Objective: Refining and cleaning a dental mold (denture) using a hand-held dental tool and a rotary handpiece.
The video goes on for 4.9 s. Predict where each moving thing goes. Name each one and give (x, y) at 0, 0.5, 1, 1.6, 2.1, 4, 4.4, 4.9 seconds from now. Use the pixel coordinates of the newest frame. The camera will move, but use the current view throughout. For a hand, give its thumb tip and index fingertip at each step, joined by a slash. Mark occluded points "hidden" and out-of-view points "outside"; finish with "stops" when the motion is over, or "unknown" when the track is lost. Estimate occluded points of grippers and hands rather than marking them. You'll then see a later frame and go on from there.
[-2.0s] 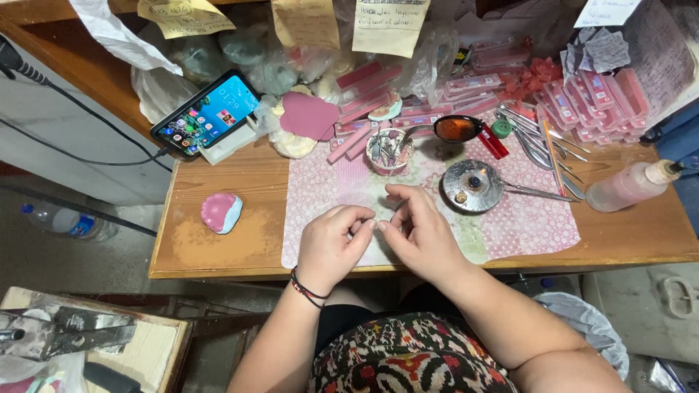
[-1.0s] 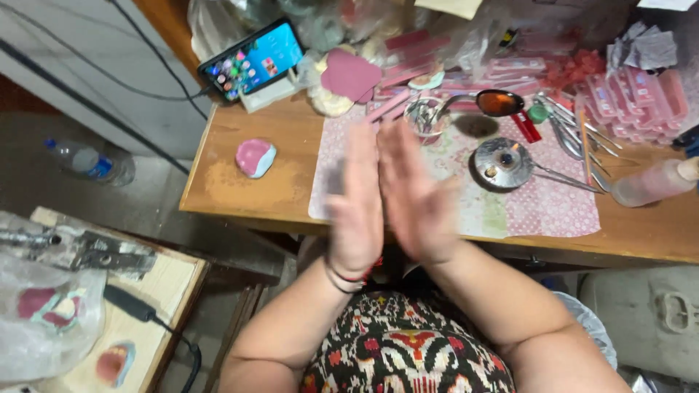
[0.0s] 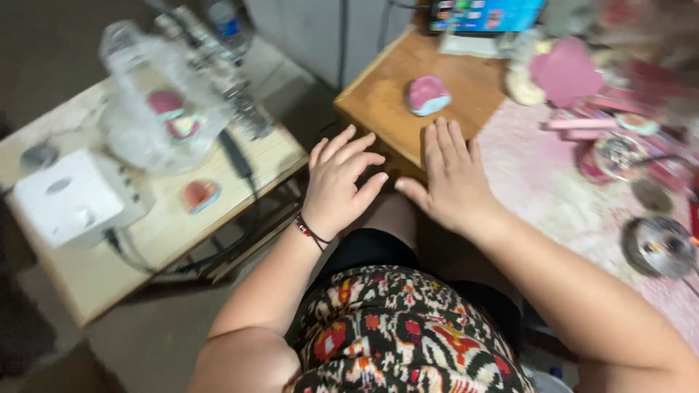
left hand: (385, 175)/(382, 163) (292, 221)/(298, 215) (237, 214)/(239, 209) (258, 175)/(256, 168) (254, 183)/(232, 171) (397, 189)/(399, 223) (394, 237)/(402, 241) (488, 199)/(487, 160)
right hand: (398, 184)/(430, 129) (338, 191)/(345, 181) (338, 199)/(310, 188) (338, 183)/(327, 177) (332, 200)/(345, 187) (559, 356)/(584, 362) (436, 251)/(441, 230) (519, 200)/(527, 195)

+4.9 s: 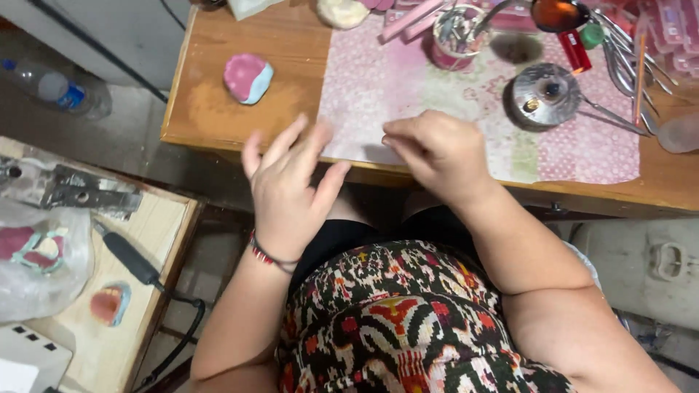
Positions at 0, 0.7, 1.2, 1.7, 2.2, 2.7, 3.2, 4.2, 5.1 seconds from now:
left hand: (349, 159)/(324, 122) (427, 27)/(422, 25) (425, 21)/(423, 17) (413, 24)/(416, 21) (386, 36)/(376, 38) (322, 134)/(326, 118) (183, 325)/(162, 243) (121, 364)/(116, 361) outside
right hand: (383, 139)/(388, 129) (444, 117)/(440, 140) (436, 122)/(439, 144) (433, 121)/(440, 144) (433, 118)/(439, 144) (414, 120)/(417, 137) (243, 253)/(183, 223) (169, 309)/(117, 325) outside/(134, 331)

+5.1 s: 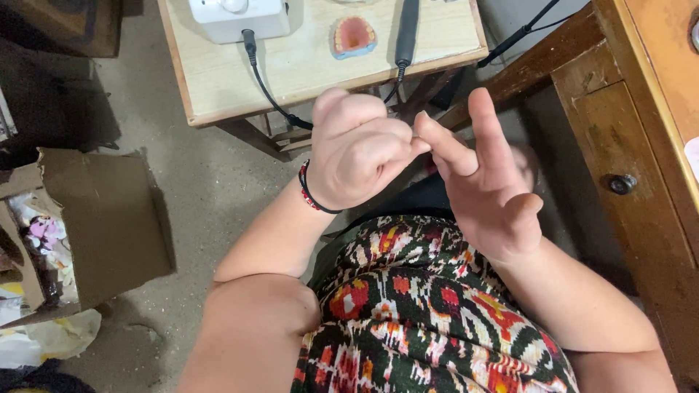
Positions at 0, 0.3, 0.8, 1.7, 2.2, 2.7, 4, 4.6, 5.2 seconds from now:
wax denture on blue base: (354, 36) (354, 36) (354, 36) (354, 36) (357, 35) (435, 88) (499, 94) outside outside
left hand: (424, 128)/(404, 141) (414, 127)/(408, 146) (412, 135)/(413, 147) (381, 105)/(365, 85) (374, 44)/(352, 40) (451, 111)/(447, 50) (499, 120)/(511, 63) outside outside
right hand: (538, 199)/(479, 97) (525, 205)/(474, 99) (529, 194)/(463, 104) (390, 27)/outside (408, 27)/(429, 8) (436, 123)/(431, 36) (485, 132)/(516, 56) outside outside

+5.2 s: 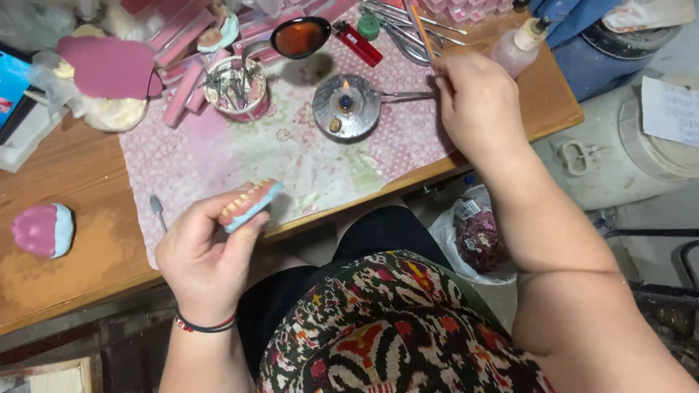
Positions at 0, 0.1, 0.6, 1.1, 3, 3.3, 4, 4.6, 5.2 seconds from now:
wax denture on blue base: (250, 204) (259, 200) (256, 159) (236, 160) (231, 146) (228, 149) (221, 153) (222, 153) (225, 165)
metal wax carving tool: hidden hidden hidden hidden hidden hidden (473, 184) (356, 174) (345, 161)
translucent pink bottle with nozzle: (518, 49) (518, 49) (518, 49) (526, 42) (482, 75) stops
left hand: (262, 211)/(246, 200) (268, 206)/(254, 195) (257, 159)/(249, 148) (253, 161)/(231, 152) (246, 148)/(227, 147) (245, 150)/(226, 150) (243, 155)/(222, 146) (240, 157)/(224, 145) (236, 166)/(230, 150)
right hand: (446, 79)/(436, 67) (443, 67)/(437, 62) (527, 71)/(528, 79) (489, 62)/(528, 31) (379, 5)/(381, 0) unknown

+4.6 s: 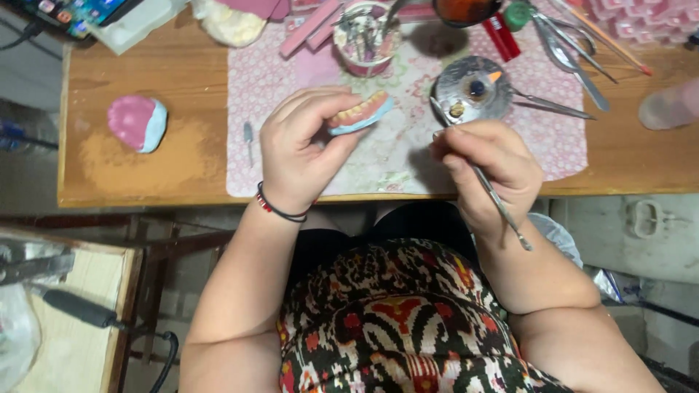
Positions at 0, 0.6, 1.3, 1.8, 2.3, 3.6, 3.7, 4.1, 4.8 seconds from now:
wax denture on blue base: (360, 114) (365, 128) (362, 137) (359, 131) (348, 131) (365, 141) (364, 141) (356, 138) (349, 129)
metal wax carving tool: (484, 180) (504, 169) (483, 196) (436, 218) (477, 199) (480, 195) (478, 195) (446, 213) (408, 207)
left hand: (365, 121)/(358, 104) (359, 130)/(365, 113) (364, 137)/(368, 126) (366, 137)/(365, 120) (376, 133)/(363, 119) (375, 140)/(389, 108) (379, 147)/(390, 107) (371, 145)/(385, 106) (365, 134)/(377, 98)
right hand: (448, 156)/(450, 136) (432, 153)/(457, 147) (411, 173)/(430, 174) (396, 174)/(406, 168) (418, 183)/(448, 172) (412, 180)/(435, 172) (404, 180)/(428, 174) (377, 177)/(400, 184) (377, 163)/(383, 163)

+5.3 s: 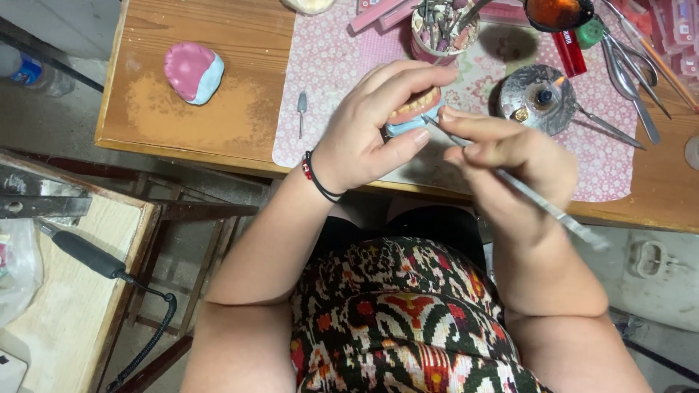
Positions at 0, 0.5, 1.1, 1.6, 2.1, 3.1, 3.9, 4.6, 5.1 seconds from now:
wax denture on blue base: (414, 111) (416, 137) (414, 140) (411, 127) (409, 125) (412, 102) (415, 103) (417, 104) (425, 126)
metal wax carving tool: (513, 181) (560, 175) (554, 197) (469, 220) (510, 213) (484, 204) (458, 207) (500, 180) (571, 167)
left hand: (428, 132)/(450, 77) (430, 168)/(451, 113) (430, 168)/(448, 121) (424, 155)/(443, 118) (421, 153)/(440, 114) (425, 134)/(434, 67) (426, 131)/(427, 77) (428, 136)/(430, 76) (437, 174)/(448, 88)
right hand: (450, 160)/(470, 161) (470, 175)/(499, 168) (466, 179)/(486, 181) (428, 179)/(437, 164) (428, 171)/(458, 177) (436, 172)/(453, 177) (429, 149)/(440, 152) (431, 144)/(456, 155) (490, 145)/(507, 144)

